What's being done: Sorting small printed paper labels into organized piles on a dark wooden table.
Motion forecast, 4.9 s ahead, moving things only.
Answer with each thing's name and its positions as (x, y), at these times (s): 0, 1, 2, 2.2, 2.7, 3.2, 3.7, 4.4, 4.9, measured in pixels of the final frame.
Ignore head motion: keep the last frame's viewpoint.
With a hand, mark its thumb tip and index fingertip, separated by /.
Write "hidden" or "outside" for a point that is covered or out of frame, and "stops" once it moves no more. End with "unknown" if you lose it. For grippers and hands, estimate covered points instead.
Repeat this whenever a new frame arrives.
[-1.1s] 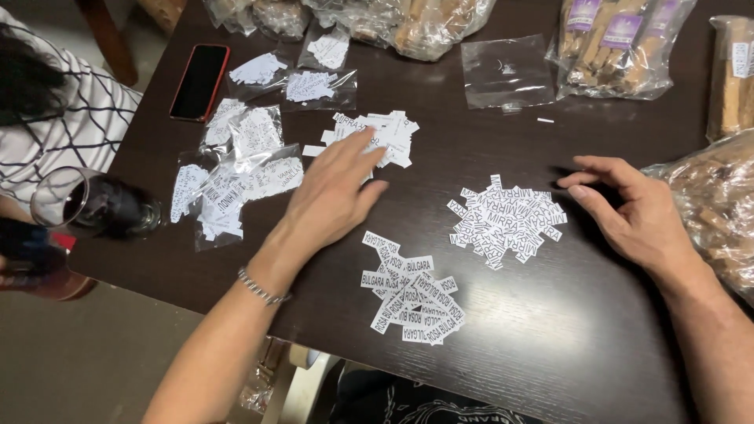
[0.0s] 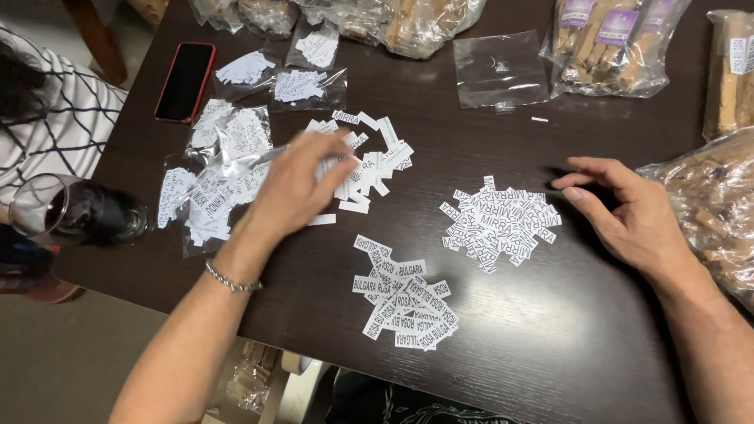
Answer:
pile of mostly face-down white labels: (353, 163) (351, 169) (351, 169) (351, 169) (351, 169) (356, 164) (327, 152) (319, 145) (324, 154)
blank white paper label: hidden hidden (390, 79) (419, 87) stops
blank white paper label: hidden hidden hidden (402, 102) (419, 118) stops
printed MIRRA label: hidden hidden hidden hidden (450, 146) (469, 181) stops
printed MIRRA label: (345, 117) (452, 122) hidden hidden hidden hidden hidden hidden hidden
left hand: (356, 166)/(355, 162) (418, 145)/(452, 103) (345, 107)/(374, 52) (371, 109)/(405, 53) (389, 175)/(449, 134) (331, 164)/(356, 113) (353, 179)/(387, 136) (350, 176)/(364, 151) (347, 202)/(387, 169)

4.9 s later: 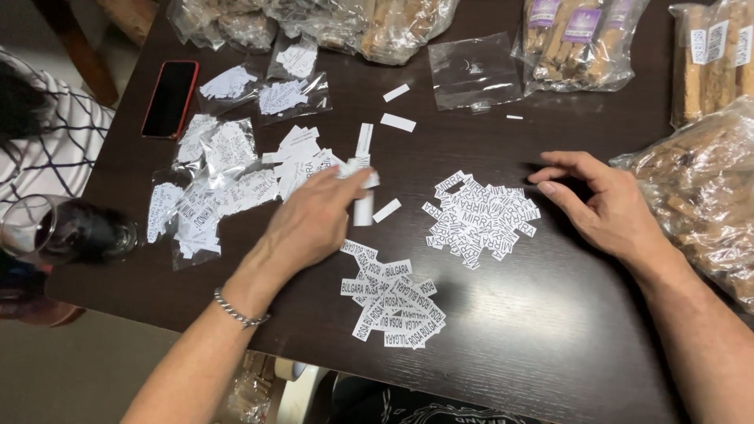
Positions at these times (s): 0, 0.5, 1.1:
printed MIRRA label: hidden (347, 180) (426, 177)
printed MIRRA label: hidden (358, 167) (399, 163)
left hand: (333, 206)/(370, 172) (314, 184)/(344, 143) (365, 180)/(398, 139)

